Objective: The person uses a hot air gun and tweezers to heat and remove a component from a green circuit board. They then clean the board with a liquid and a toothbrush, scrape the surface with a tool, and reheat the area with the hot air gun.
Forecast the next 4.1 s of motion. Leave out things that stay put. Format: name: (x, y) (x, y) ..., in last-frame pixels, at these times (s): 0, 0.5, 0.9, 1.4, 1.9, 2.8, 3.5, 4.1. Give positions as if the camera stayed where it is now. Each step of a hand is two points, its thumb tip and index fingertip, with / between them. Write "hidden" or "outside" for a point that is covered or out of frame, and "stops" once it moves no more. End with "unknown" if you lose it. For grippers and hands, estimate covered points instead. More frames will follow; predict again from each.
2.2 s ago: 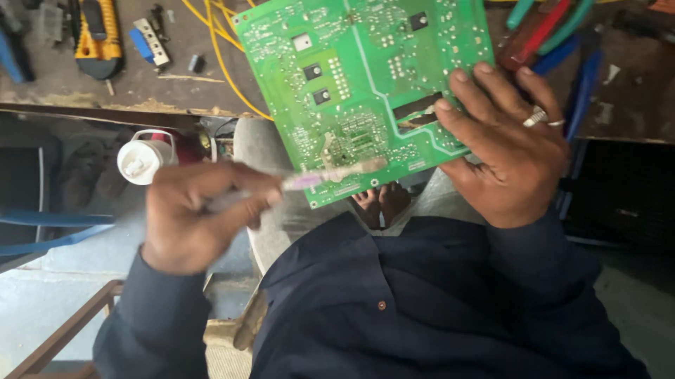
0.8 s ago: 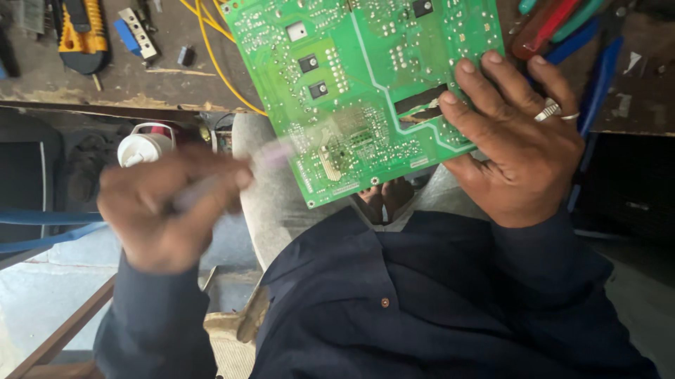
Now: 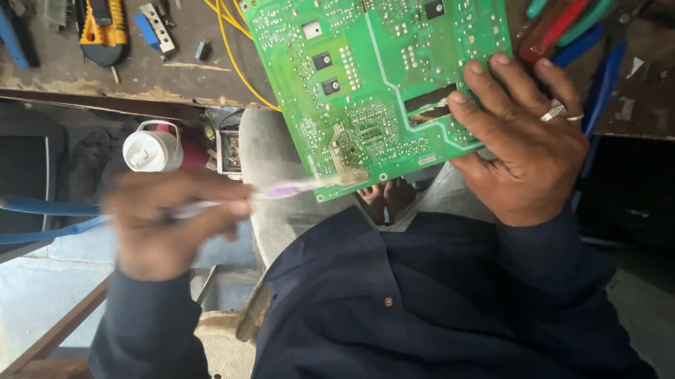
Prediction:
green circuit board: (377, 72) (377, 72) (376, 73) (385, 59) (394, 73) (421, 80) stops
pink and white toothbrush: (272, 193) (282, 182) (284, 163) (210, 114) outside stops
tan flux syringe: hidden hidden hidden hidden outside hidden (560, 288) (620, 248)
left hand: (232, 187)/(230, 176) (243, 181)/(242, 168) (254, 165)/(262, 156) (166, 136)/(155, 123) (131, 49)/outside outside (466, 266)/(462, 245) (299, 80)/(287, 49)
right hand: (436, 130)/(453, 96) (442, 132)/(452, 99) (439, 133)/(452, 98) (446, 130)/(451, 88) (435, 174)/(475, 97) (489, 360)/(472, 295) (539, 275)/(539, 254) (570, 226)/(589, 211)

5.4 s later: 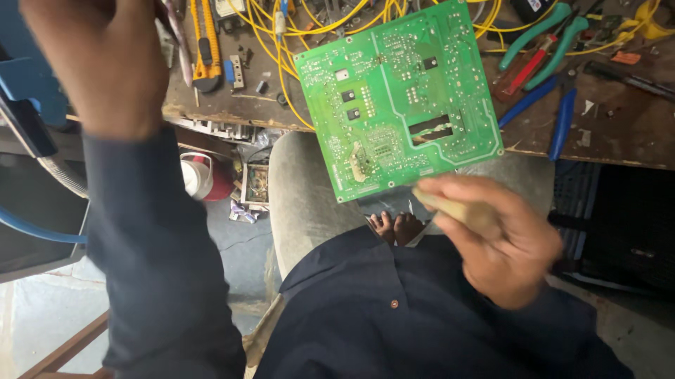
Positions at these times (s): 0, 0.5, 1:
tan flux syringe: (459, 211) (365, 184) (357, 188)
black metal tweezers: hidden (238, 213) (314, 284)
left hand: outside (287, 209)/(297, 179) (354, 258)/(340, 234)
right hand: (435, 215)/(452, 181) (349, 197)/(354, 163) (340, 222)/(337, 195)

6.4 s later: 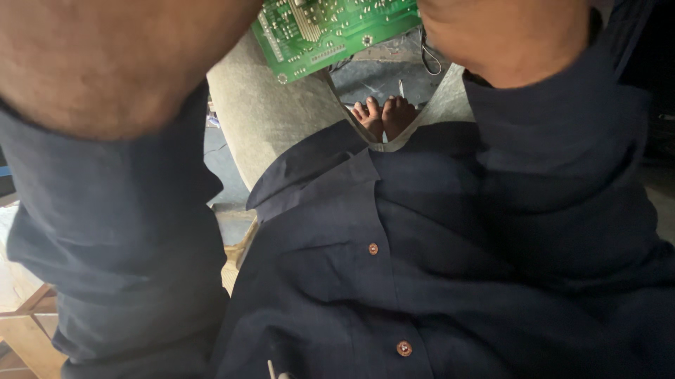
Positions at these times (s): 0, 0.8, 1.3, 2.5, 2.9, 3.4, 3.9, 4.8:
black metal tweezers: hidden (318, 20) outside outside outside outside outside outside
left hand: (226, 17)/outside (304, 58)/(305, 15) (267, 19)/outside outside outside outside outside outside
right hand: (456, 17)/(446, 0) outside outside outside outside outside outside outside

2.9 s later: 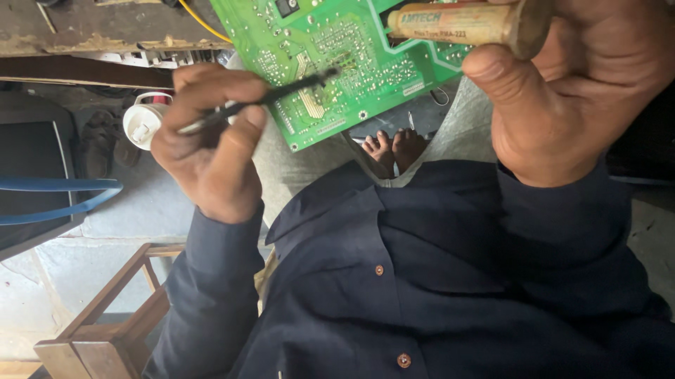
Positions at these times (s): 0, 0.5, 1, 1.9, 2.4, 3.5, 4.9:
tan flux syringe: (469, 23) (465, 23) (461, 19) (437, 31) (429, 30) hidden hidden
black metal tweezers: (262, 100) (256, 81) (226, 94) (261, 81) (257, 79) (34, 132) outside
left hand: (259, 119)/(252, 93) (257, 102)/(251, 75) (220, 114)/(211, 87) (260, 96)/(253, 79) (250, 98)/(245, 81) (97, 175)/(38, 138) (283, 148)/(259, 104)
right hand: (465, 65)/outside (461, 59)/outside (461, 58)/outside (438, 58)/(468, 6) (433, 55)/(461, 3) (96, 104)/outside outside

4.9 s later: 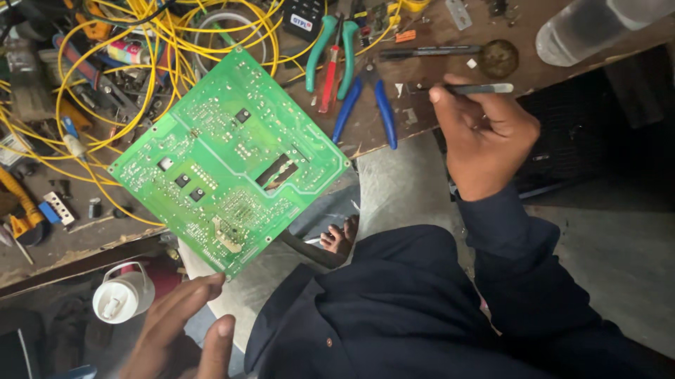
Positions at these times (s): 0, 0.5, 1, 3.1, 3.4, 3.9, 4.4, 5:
black metal tweezers: (464, 89) (460, 95) (458, 89) hidden (489, 50) (369, 109) (291, 142) (291, 140)
black hot air gun: hidden hidden hidden outside (60, 306) (111, 318) (114, 322) (119, 316)
left hand: (230, 309)/(201, 289) (203, 307)/(175, 290) (128, 314)/(116, 308) outside outside/(30, 351) (107, 372)/(34, 371) (112, 359)/(27, 370) (119, 349)/(26, 359)
right hand: (438, 95)/(452, 82) (434, 92)/(449, 84) (434, 82)/(446, 77) unknown

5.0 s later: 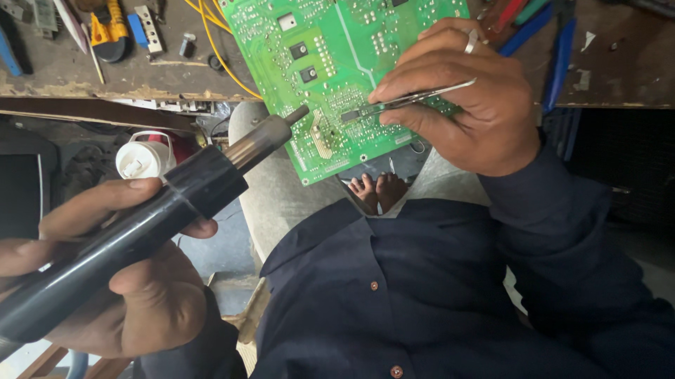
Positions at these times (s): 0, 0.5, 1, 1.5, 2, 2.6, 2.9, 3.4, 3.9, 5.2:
black metal tweezers: (417, 98) (415, 98) (418, 99) (410, 100) (413, 99) (411, 102) (418, 103) (566, 135) (471, 375) hidden
black hot air gun: (148, 230) (158, 218) (161, 217) (164, 212) (166, 210) (174, 207) (178, 207) (221, 275) (336, 327) (331, 133)
left hand: (146, 279)/(35, 247) (144, 273)/(38, 240) (145, 271)/(38, 234) (142, 263)/(31, 231) (149, 267)/(65, 227) (163, 271)/(111, 226) (171, 273)/(132, 227) (254, 261)/(207, 214) (362, 305)/(344, 274) (411, 99)/(345, 71)
right hand: (381, 118)/(383, 96) (379, 116)/(382, 93) (380, 117)/(385, 95) (375, 118)/(377, 95) (373, 117)/(380, 93) (374, 119)/(379, 94) (381, 116)/(389, 94) (514, 147)/(507, 122) (378, 297)/(391, 250) (484, 147)/(483, 139)

